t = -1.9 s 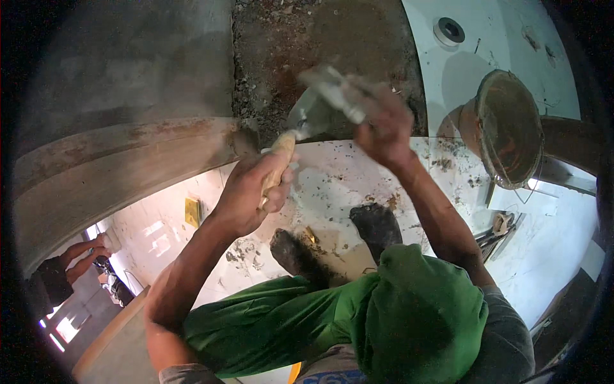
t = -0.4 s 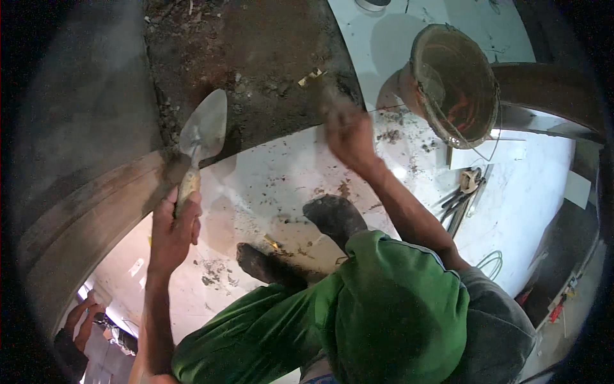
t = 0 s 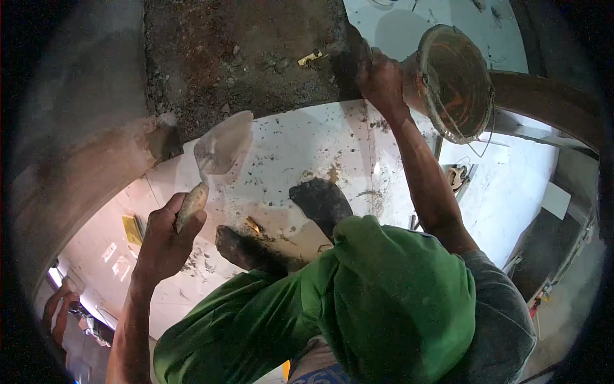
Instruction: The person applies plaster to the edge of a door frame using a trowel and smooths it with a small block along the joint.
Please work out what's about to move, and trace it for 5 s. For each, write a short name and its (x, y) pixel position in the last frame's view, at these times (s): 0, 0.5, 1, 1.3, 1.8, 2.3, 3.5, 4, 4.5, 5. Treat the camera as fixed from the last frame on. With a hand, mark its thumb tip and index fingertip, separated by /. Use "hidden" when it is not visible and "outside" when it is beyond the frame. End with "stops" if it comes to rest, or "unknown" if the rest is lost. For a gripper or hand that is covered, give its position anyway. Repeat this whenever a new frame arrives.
pointed trowel with wooden handle: (206, 171) (201, 190) (195, 188) (196, 185) (197, 188) (196, 188) (207, 192) (209, 202) (214, 217) (210, 219)
small flat rectangular scraper: (357, 48) (362, 46) (351, 52) (354, 48) (355, 52) (354, 70) (301, 96) (281, 106) (228, 123) (208, 121)
left hand: (201, 213)/(196, 207) (196, 228)/(197, 224) (195, 227)/(197, 220) (192, 223)/(195, 218) (196, 227)/(198, 220) (193, 225)/(195, 218) (199, 231)/(202, 226) (205, 238)/(206, 230) (211, 257)/(209, 246) (210, 254)/(206, 247)
right hand: (361, 63)/(361, 54) (367, 68)/(370, 64) (358, 65)/(361, 55) (360, 66)/(365, 52) (363, 70)/(361, 61) (358, 79)/(357, 65) (318, 98)/(313, 93) (295, 103)/(292, 100) (240, 120)/(235, 108) (220, 118)/(218, 105)

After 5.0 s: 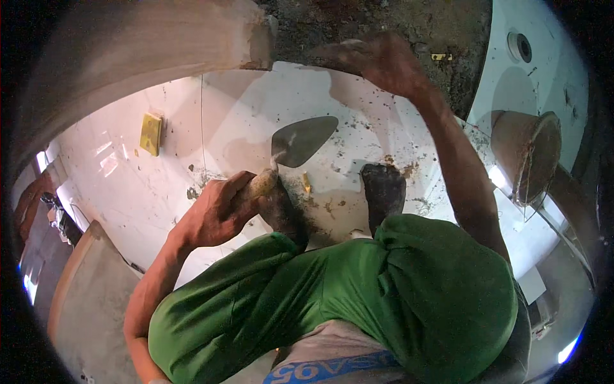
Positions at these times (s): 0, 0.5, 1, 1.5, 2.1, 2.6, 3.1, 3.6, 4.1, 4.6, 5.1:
pointed trowel with wooden handle: (278, 159) (277, 159) (285, 151) (330, 82) (354, 68) (417, 112) (485, 92) (496, 106) (500, 114) (501, 114) (489, 109)
small flat rectangular scraper: (331, 52) (307, 55) (355, 52) (414, 56) (443, 197) (448, 199) (454, 202) stops
left hand: (263, 201)/(256, 189) (262, 201)/(256, 187) (266, 193)/(263, 182) (275, 106)/(299, 114) (325, 116)/(314, 101) (413, 148)/(411, 104) (345, 98)/(348, 72) (311, 95)/(312, 71) (302, 96)/(303, 78) (290, 102)/(290, 87) (283, 101)/(286, 78)
right hand: (343, 57)/(343, 42) (322, 62)/(330, 53) (418, 14)/outside (421, 56)/(410, 55) (446, 193)/(445, 194) (403, 118)/(412, 85) (485, 82)/(483, 77) (484, 88)/(487, 93) (479, 96)/(490, 88) (486, 105)/(496, 95) (478, 97)/(489, 90)

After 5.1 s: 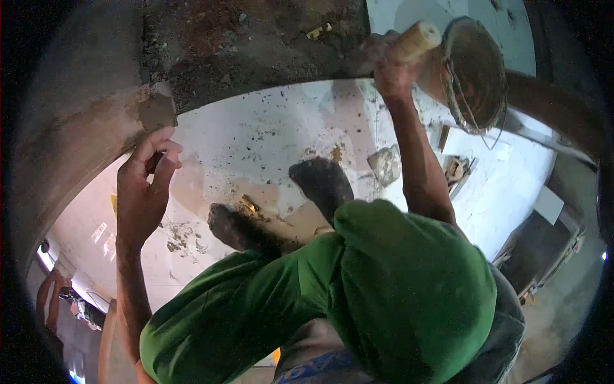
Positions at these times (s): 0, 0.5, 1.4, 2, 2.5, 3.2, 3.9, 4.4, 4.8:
pointed trowel with wooden handle: (387, 53) (384, 47) (371, 44) (344, 30) (320, 21) (428, 43) (406, 41) (396, 45) (374, 40)
left hand: (171, 156)/(172, 136) (167, 155)/(170, 146) (171, 157)/(172, 140) (177, 162)/(178, 144) (229, 177)/(223, 145) (345, 118)/(328, 84) (333, 112)/(310, 83) (365, 168)/(369, 153) (291, 119)/(292, 101)
right hand: (368, 48)/(377, 35) (382, 38)/(383, 28) (358, 37)/(363, 32) (312, 40)/(322, 22) (306, 24)/(315, 8) (428, 36)/(429, 32) (376, 39)/(381, 26) (384, 43)/(395, 31) (362, 28)/(366, 21)

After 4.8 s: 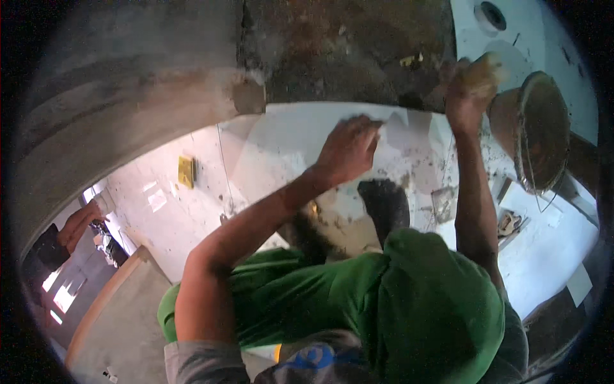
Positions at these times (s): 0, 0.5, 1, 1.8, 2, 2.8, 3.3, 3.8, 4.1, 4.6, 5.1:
pointed trowel with wooden handle: (462, 82) (402, 39) (370, 13) outside outside (411, 44) (378, 9) (298, 28) (287, 33) (273, 33) (268, 32)
left hand: (376, 137)/(380, 121) (370, 94)/(364, 86) (386, 104)/(373, 88) (377, 91)/(359, 80) (369, 87)/(360, 80) (436, 85)/(417, 51) (358, 100)/(344, 88) (362, 95)/(341, 89) stops
right hand: (453, 67)/(457, 61) (402, 14)/(395, 15) (357, 6)/outside outside outside (412, 83)/(411, 51) (397, 29)/(395, 8) (318, 34)/(325, 23) (315, 37)/(318, 24) (292, 37)/(295, 23) (289, 31)/(291, 18)

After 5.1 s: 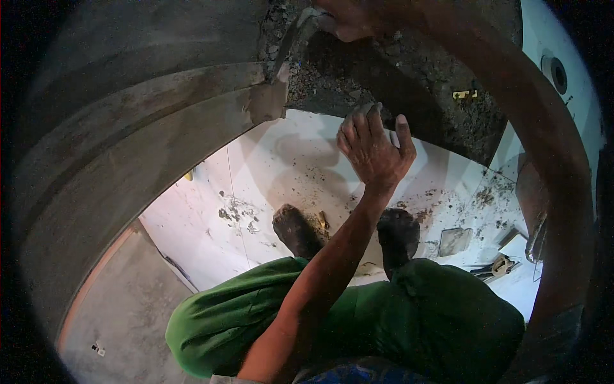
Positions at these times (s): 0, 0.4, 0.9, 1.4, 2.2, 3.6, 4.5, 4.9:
pointed trowel with wooden handle: (304, 16) (296, 14) (296, 17) (298, 16) outside (426, 52) (332, 89) (352, 120)
left hand: (401, 118)/(378, 105) (402, 119)/(379, 105) (403, 120)/(380, 106) (401, 118)/(379, 108) (396, 117)/(371, 108) (398, 114)/(387, 108) (378, 129)/(360, 116) (378, 128)/(360, 117)
right hand: (333, 21)/(337, 5) (334, 19)/(336, 2) (331, 20)/(330, 2) (334, 24)/(331, 2) (387, 10)/outside (441, 78)/(437, 58) (347, 93)/(348, 100) (370, 120)/(365, 111)

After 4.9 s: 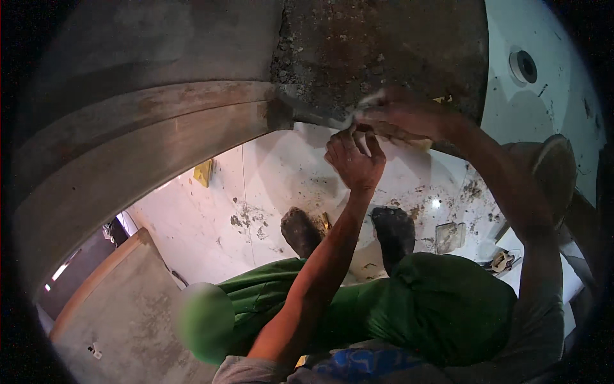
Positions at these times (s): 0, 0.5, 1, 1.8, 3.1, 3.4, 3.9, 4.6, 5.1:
pointed trowel with wooden handle: (343, 123) (322, 72) (375, 48) (413, 55) (397, 88) (359, 68) (310, 74) (295, 70) hidden
left hand: (370, 137)/(354, 128) (370, 136)/(353, 129) (369, 132)/(352, 126) (367, 131)/(350, 124) (436, 202)/(438, 196) (352, 216)/(348, 208) (264, 257)/(263, 255) (264, 249)/(263, 247) (263, 245)/(262, 243)
right hand: (356, 121)/(354, 117) (350, 102)/(347, 84) (397, 80)/(388, 56) (418, 71)/(422, 60) (408, 105)/(408, 85) (389, 86)/(377, 66) (330, 88)/(316, 68) (359, 75)/(346, 57) (376, 76)/(364, 60)

